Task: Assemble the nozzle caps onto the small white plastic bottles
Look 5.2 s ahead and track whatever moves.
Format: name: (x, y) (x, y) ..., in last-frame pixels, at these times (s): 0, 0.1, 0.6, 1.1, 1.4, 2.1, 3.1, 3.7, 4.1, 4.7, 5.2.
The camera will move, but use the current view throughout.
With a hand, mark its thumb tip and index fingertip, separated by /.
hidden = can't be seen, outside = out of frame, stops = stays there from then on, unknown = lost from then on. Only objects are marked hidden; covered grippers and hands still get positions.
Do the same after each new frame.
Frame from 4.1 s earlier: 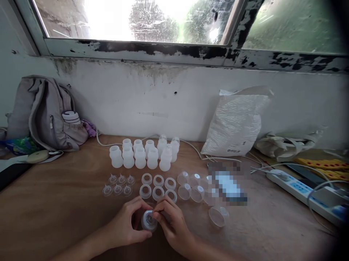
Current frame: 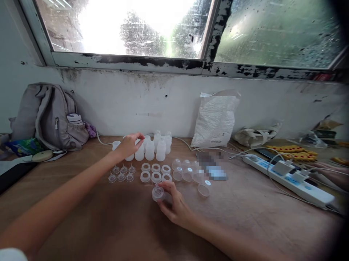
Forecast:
white collar ring with clear nipple fitted: (158, 194) (158, 194) (159, 193) (172, 172) (171, 173) (167, 181) (156, 173) (167, 181) (159, 177) (169, 188) (168, 187)
small white plastic bottle: (147, 143) (147, 143) (147, 140) (153, 158) (162, 188) (160, 210) (157, 193) (162, 199) (159, 198) (165, 199) (160, 205)
left hand: (143, 141)/(145, 140) (144, 137)/(146, 136) (147, 135)/(147, 135) (158, 156)/(156, 154) (167, 187)/(161, 177) (162, 220)/(171, 209) (166, 197)/(165, 194) (169, 208)/(169, 197) (170, 206)/(168, 199) (170, 212)/(174, 197) (166, 213)/(166, 207)
right hand: (162, 203)/(160, 187) (162, 203)/(160, 187) (162, 203)/(160, 186) (175, 178)/(177, 163) (173, 179)/(172, 166) (171, 190)/(161, 178) (167, 178)/(160, 176) (166, 189)/(163, 174) (175, 179)/(167, 163) (163, 199)/(160, 190) (160, 187)/(161, 184)

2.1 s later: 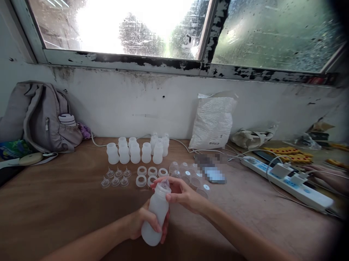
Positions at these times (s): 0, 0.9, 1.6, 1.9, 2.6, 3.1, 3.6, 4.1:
white collar ring with clear nipple fitted: (164, 187) (151, 178) (163, 187) (155, 182) (166, 194) (164, 193) (166, 186) (151, 178)
small white plastic bottle: (155, 218) (152, 200) (158, 206) (154, 205) (161, 207) (156, 213) (157, 213) (147, 192)
left hand: (158, 230)/(167, 217) (162, 204)/(161, 200) (165, 216)/(166, 204) (166, 215)/(164, 206) (166, 220)/(170, 204) (163, 222)/(162, 215) (163, 222)/(164, 219) (153, 199)/(151, 185)
right hand: (168, 198)/(156, 183) (163, 184)/(156, 181) (161, 196)/(159, 179) (172, 185)/(163, 167) (158, 208)/(156, 197) (155, 194)/(157, 190) (151, 198)/(155, 192) (141, 186)/(143, 183)

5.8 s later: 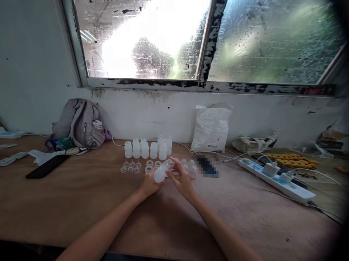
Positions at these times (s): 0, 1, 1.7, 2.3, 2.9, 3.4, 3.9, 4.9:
white collar ring with clear nipple fitted: (164, 169) (173, 180) (174, 186) (173, 188) (170, 185) (175, 183) (173, 181) (169, 178)
small white plastic bottle: (159, 176) (165, 182) (166, 185) (165, 187) (162, 190) (171, 189) (173, 192) (169, 191)
clear dome cap: (168, 165) (178, 179) (178, 186) (177, 187) (173, 183) (178, 180) (174, 177) (169, 174)
left hand: (162, 181)/(160, 172) (170, 187)/(166, 176) (168, 188)/(167, 181) (166, 191)/(166, 184) (170, 200)/(169, 193) (176, 196)/(173, 184) unknown
right hand: (168, 171)/(170, 158) (178, 163)/(174, 173) (174, 166)/(172, 179) (172, 169)/(172, 181) (171, 172)/(168, 170) (179, 169)/(175, 170) (178, 167)/(167, 176) (173, 168)/(163, 178)

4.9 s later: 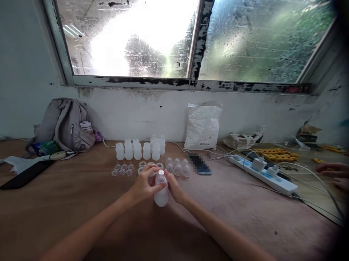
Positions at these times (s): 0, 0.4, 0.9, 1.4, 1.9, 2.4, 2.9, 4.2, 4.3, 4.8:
white collar ring with clear nipple fitted: (161, 181) (149, 152) (142, 129) (146, 137) stops
small white plastic bottle: (161, 194) (151, 168) (144, 136) (147, 143) stops
clear dome cap: (161, 176) (148, 146) (142, 126) (146, 134) stops
white collar ring: (141, 171) (141, 171) (141, 171) (141, 171) (141, 171) (141, 171) (152, 170) (160, 170) stops
clear silicone nipple: (129, 172) (129, 172) (129, 172) (129, 172) (129, 172) (130, 171) (146, 177) (151, 181) (155, 179) (150, 188)
left hand: (165, 185)/(164, 173) (152, 156)/(153, 148) (145, 127)/(143, 123) (148, 139)/(147, 135) (149, 140)/(148, 131) (132, 168)/(130, 168) (142, 176)/(143, 177) (147, 179)/(154, 179) (151, 179)/(156, 179) (149, 189)/(149, 188)
right hand: (165, 170)/(156, 181) (167, 166)/(161, 169) (165, 168)/(164, 173) (164, 169)/(164, 174) (164, 169)/(164, 175) (154, 178)/(151, 176) (152, 172)/(152, 174) (160, 170)/(161, 165) (160, 170)/(161, 165) (158, 174)/(158, 167)

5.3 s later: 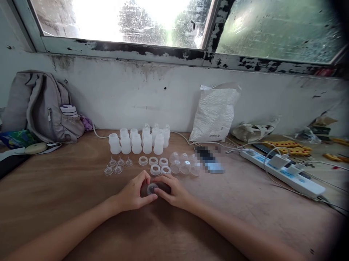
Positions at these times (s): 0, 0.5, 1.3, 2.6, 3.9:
white collar ring: (153, 189) (156, 182) (153, 180) (153, 179) (151, 185)
clear silicone nipple: (152, 188) (156, 182) (155, 181) (155, 178) (153, 185)
left hand: (154, 196)/(148, 186) (157, 190)/(153, 180) (154, 187)/(153, 175) (157, 188)/(155, 175) (155, 193)/(157, 176)
right hand: (156, 191)/(152, 184) (161, 179)/(160, 180) (161, 183)/(159, 177) (159, 174)/(163, 179) (156, 182)/(159, 189)

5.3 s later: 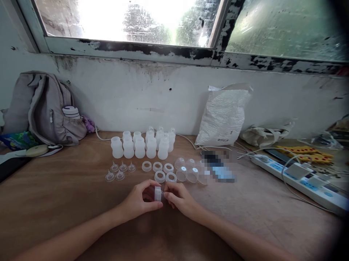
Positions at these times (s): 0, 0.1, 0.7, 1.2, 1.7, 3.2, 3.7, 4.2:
white collar ring: (158, 194) (156, 195) (158, 195) (157, 195) (156, 195) (158, 200) (157, 199) (153, 201)
clear silicone nipple: (162, 194) (160, 194) (158, 195) (157, 195) (156, 195) (158, 199) (157, 197) (155, 197)
left hand: (162, 206)/(160, 189) (162, 207)/(158, 190) (158, 196)/(159, 189) (155, 196)/(159, 193) (154, 196)/(158, 194) (156, 199)/(156, 197) (154, 202)/(155, 198) (151, 200)/(152, 196)
right hand: (165, 194)/(167, 199) (164, 194)/(166, 199) (161, 194)/(159, 189) (162, 197)/(159, 192) (160, 196)/(157, 192) (164, 200)/(160, 197) (163, 204)/(159, 198) (159, 212)/(155, 201)

